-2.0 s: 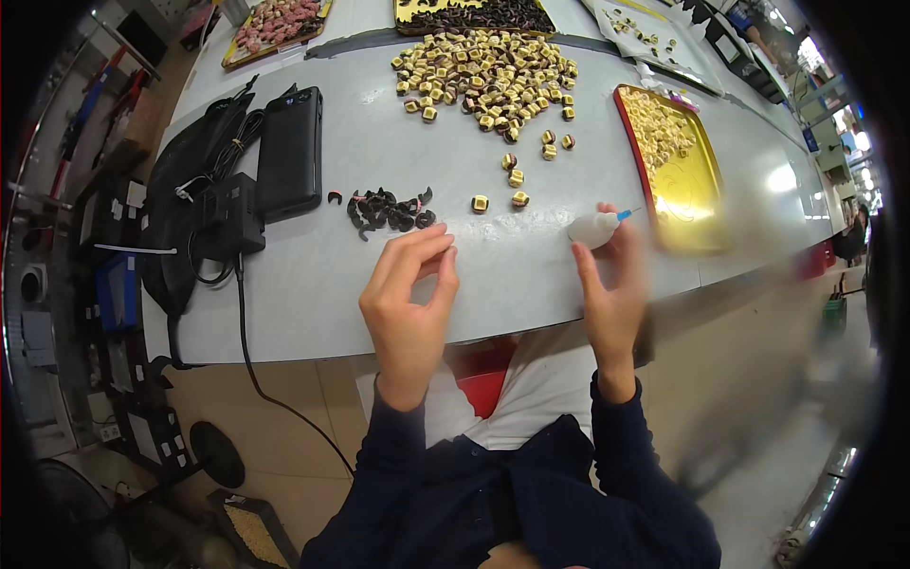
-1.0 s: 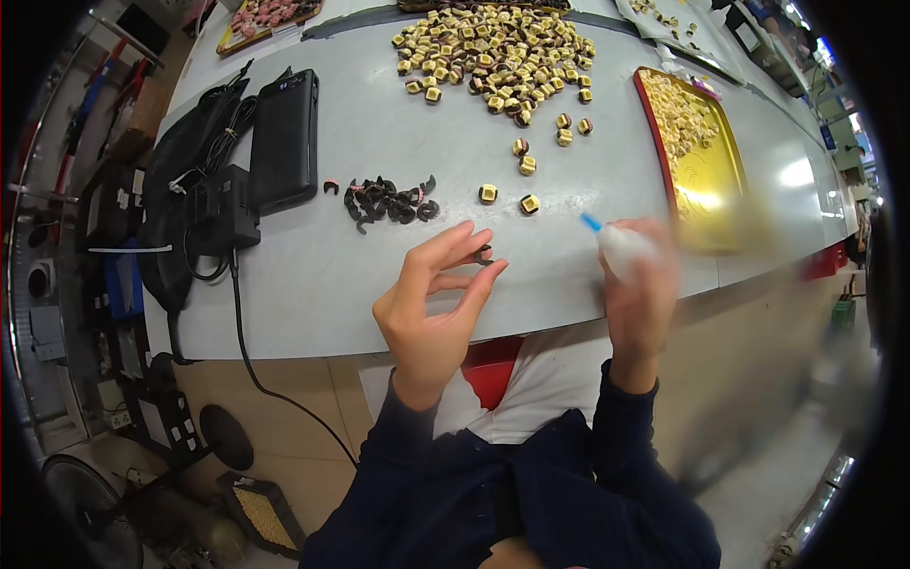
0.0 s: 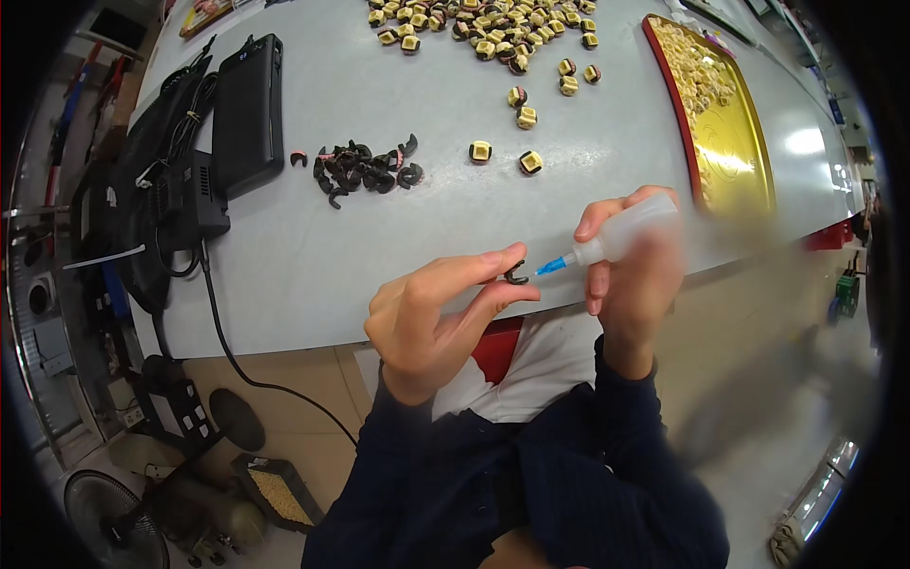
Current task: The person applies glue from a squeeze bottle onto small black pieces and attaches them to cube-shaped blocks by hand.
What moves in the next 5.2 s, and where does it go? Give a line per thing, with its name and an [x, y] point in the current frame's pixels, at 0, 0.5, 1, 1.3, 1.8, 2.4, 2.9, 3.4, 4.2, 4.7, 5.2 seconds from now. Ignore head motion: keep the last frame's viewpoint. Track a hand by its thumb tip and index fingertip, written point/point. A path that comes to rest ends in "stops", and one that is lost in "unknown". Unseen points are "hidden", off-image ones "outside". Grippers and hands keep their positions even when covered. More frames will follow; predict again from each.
glue squeeze bottle with blue tip: [626, 230] [627, 231] [628, 229] [631, 225] [648, 184] [636, 186] [636, 186] [636, 186] [636, 186] [636, 186] [627, 181]
small black curved piece: [513, 273] [514, 273] [517, 274] [515, 273] [493, 274] [490, 266] [498, 268] [508, 287] hidden hidden hidden
small gold cube block: hidden hidden hidden hidden hidden hidden [727, 225] [526, 283] [569, 246] [501, 154] [501, 154]
left hand: [518, 271]/[482, 252] [527, 278]/[482, 256] [532, 279]/[489, 258] [532, 279]/[489, 258] [496, 275]/[454, 257] [484, 264]/[452, 242] [495, 267]/[461, 249] [511, 287]/[477, 268] [454, 236]/[435, 203] [414, 135]/[406, 129] [490, 238]/[505, 201]
right hand: [669, 223]/[631, 200] [668, 222]/[632, 206] [669, 222]/[636, 209] [669, 219]/[637, 210] [628, 195]/[663, 169] [702, 175]/[704, 162] [715, 240]/[736, 227] [539, 289]/[547, 273] [551, 269]/[550, 233] [565, 220]/[590, 171] [605, 188]/[634, 145]

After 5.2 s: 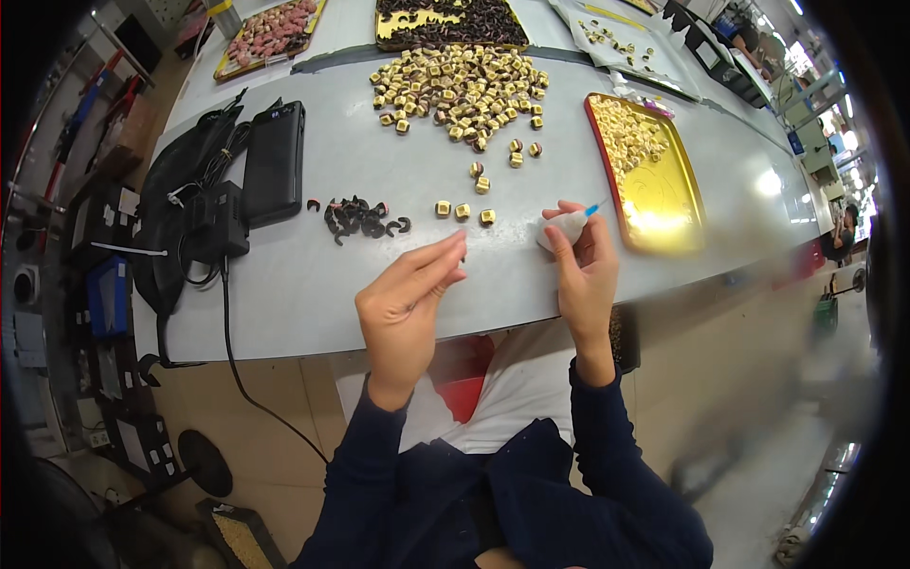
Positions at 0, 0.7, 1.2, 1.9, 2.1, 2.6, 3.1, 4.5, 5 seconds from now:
glue squeeze bottle with blue tip: [562, 229] [566, 253] [560, 258] [574, 254] [597, 245] [559, 228] stops
small black curved piece: [462, 257] [481, 295] [483, 297] [482, 300] [481, 298] [465, 303] [476, 307] hidden hidden
left hand: [452, 267]/[462, 237] [485, 303]/[473, 258] [492, 307]/[477, 264] [492, 308]/[470, 273] [490, 309]/[464, 269] [466, 311]/[444, 269] [476, 312]/[457, 268] [393, 232]/[389, 208] [402, 259]/[392, 249]
right hand: [544, 236]/[568, 201] [599, 242]/[564, 234] [585, 245]/[554, 244] [598, 245]/[570, 242] [617, 239]/[600, 227] [566, 234]/[592, 211] [640, 167]/[643, 165] [494, 250]/[501, 232] [560, 229]/[584, 200]

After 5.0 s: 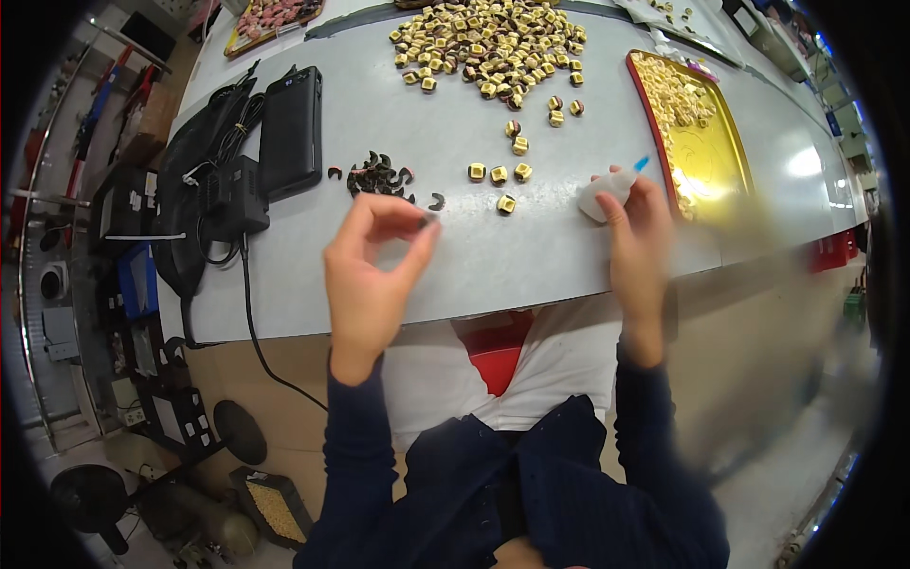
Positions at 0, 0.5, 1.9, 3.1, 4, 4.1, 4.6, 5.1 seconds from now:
glue squeeze bottle with blue tip: [604, 196] [633, 236] [604, 247] [605, 208] stops
small black curved piece: [429, 219] [481, 276] [499, 295] [465, 284] [476, 286] [477, 287] [481, 287] [521, 321]
small gold cube block: hidden hidden hidden hidden hidden hidden [697, 139] [570, 313]
left hand: [432, 230]/[420, 220] [495, 295]/[483, 257] [506, 304]/[503, 273] [478, 294]/[471, 265] [495, 303]/[481, 270] [496, 303]/[482, 271] [497, 303]/[483, 272] [532, 335]/[521, 302]
right hand: [604, 198]/[630, 167] [653, 242]/[636, 200] [632, 245]/[616, 223] [684, 124]/[694, 121] [707, 143]/[708, 134] [705, 146]/[704, 133] [694, 139]/[696, 132] [572, 322]/[571, 290]

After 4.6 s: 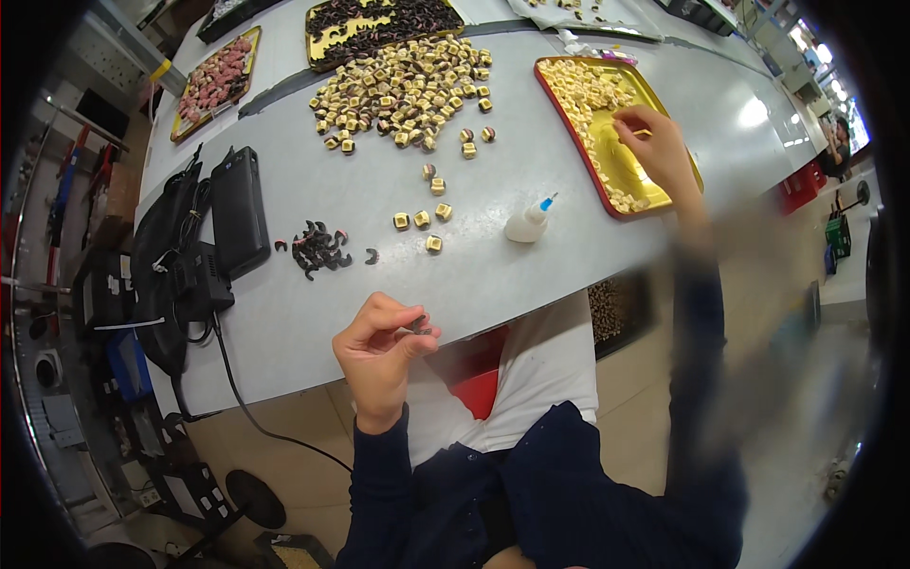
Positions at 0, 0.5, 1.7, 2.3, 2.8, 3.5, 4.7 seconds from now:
glue squeeze bottle with blue tip: [526, 225] [526, 225] [526, 225] [526, 219] [544, 214] [576, 244] [537, 282]
small black curved piece: [418, 326] [457, 350] hidden hidden hidden hidden hidden
small black curved piece: [373, 256] [373, 256] hidden hidden hidden [432, 313] [446, 325]
small gold cube block: [617, 125] [497, 334] [432, 226] stops
left hand: [436, 337]/[417, 311] [473, 360]/[450, 333] [370, 263]/[361, 261] [391, 290]/[392, 270] [392, 303]/[390, 291] [443, 325]/[432, 292] [461, 334]/[447, 308]
right hand: [614, 127]/[615, 118] [505, 341]/[499, 310] [530, 268]/[541, 231] [512, 229]/[530, 201] [524, 221]/[536, 193] [631, 245]/[585, 200] [575, 278]/[556, 242]

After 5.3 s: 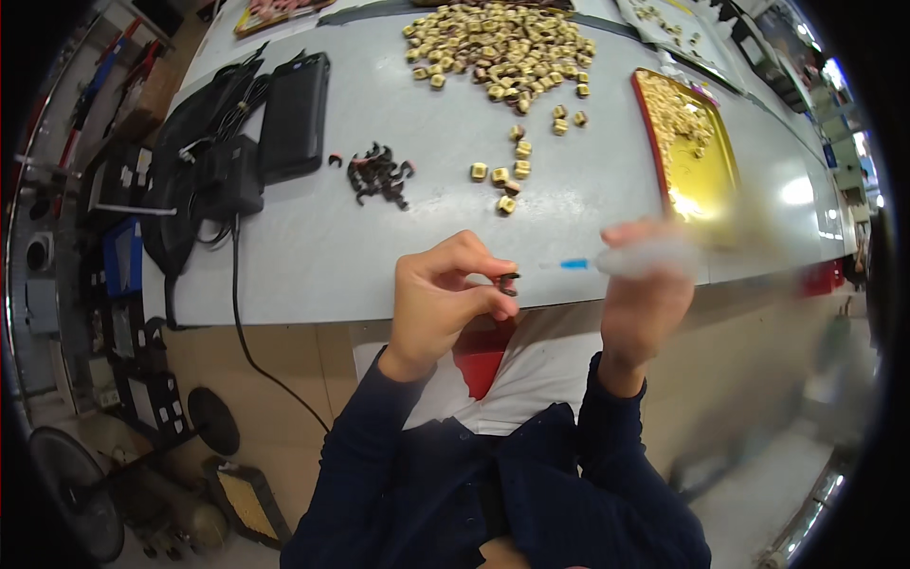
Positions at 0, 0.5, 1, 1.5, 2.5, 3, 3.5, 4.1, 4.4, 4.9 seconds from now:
glue squeeze bottle with blue tip: [646, 259] [589, 207] [590, 208] [590, 208] [590, 208] [589, 203] [627, 250] [604, 276] [602, 272] [603, 267]
small black curved piece: [506, 284] [474, 278] [483, 277] [529, 337] hidden hidden hidden hidden hidden hidden
small black curved piece: hidden hidden hidden hidden hidden [422, 234] [483, 288] [506, 314] stops
small gold cube block: hidden hidden [704, 155] [563, 342] [431, 211] stops
left hand: [513, 299]/[507, 269] [486, 298]/[472, 267] [495, 295]/[483, 267] [529, 349]/[531, 324] [409, 215]/[397, 199] [417, 237]/[416, 219] [494, 298]/[496, 265] [508, 323]/[510, 293] stops
right hand: [668, 262]/[650, 233] [594, 218]/[621, 197] [699, 154]/[705, 154] [560, 353]/[555, 317] [538, 222]/[540, 198] [588, 213]/[609, 183] [645, 251]/[641, 214] [651, 276]/[617, 245] [644, 275]/[611, 247] [647, 270]/[613, 246]

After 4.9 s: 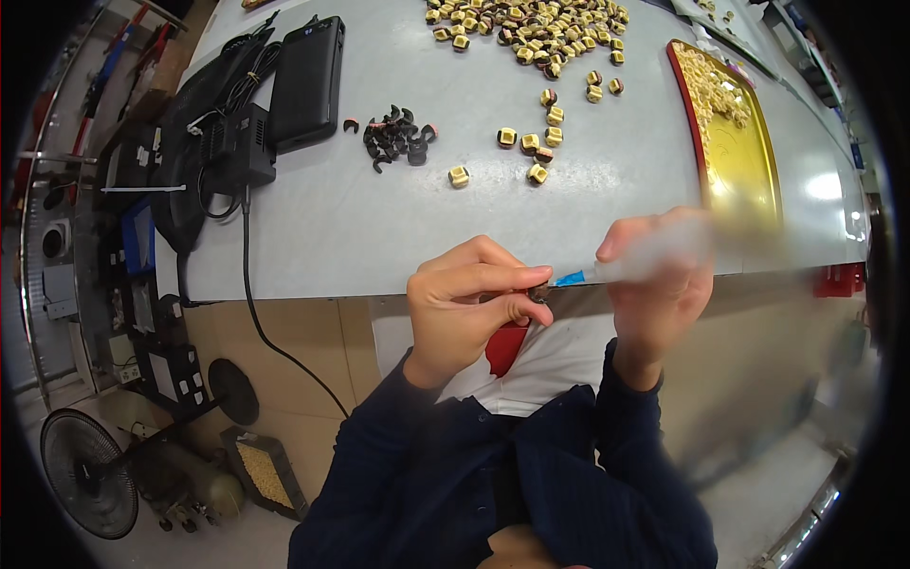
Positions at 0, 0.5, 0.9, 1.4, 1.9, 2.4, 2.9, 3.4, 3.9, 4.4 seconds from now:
glue squeeze bottle with blue tip: [653, 252] [695, 221] [624, 193] stops
small black curved piece: [539, 293] [514, 279] [502, 275] [509, 272] [528, 294] [567, 318] hidden hidden hidden hidden
small gold cube block: [458, 176] [458, 176] [458, 176] [458, 176] [458, 176] [458, 176] [458, 176] [458, 176] [517, 155] [524, 156]
small gold cube block: hidden hidden hidden hidden [729, 223] [588, 308] [574, 331] [633, 157] [648, 45] [648, 45]
left hand: [542, 301]/[546, 267] [512, 285]/[524, 258] [508, 285]/[508, 254] [517, 285]/[519, 252] [530, 302]/[536, 272] [571, 331]/[579, 298] [567, 352]/[585, 315] [423, 245]/[419, 224] [493, 171]/[493, 139] [431, 132]/[430, 125]
right hand: [699, 260]/[659, 227] [694, 228]/[697, 203] [614, 214]/[652, 173] [733, 113]/[740, 106] [739, 221]/[748, 202] [592, 317]/[593, 288] [582, 339]/[573, 296] [728, 234]/[723, 212] [698, 170]/[702, 142] [634, 219]/[662, 160]

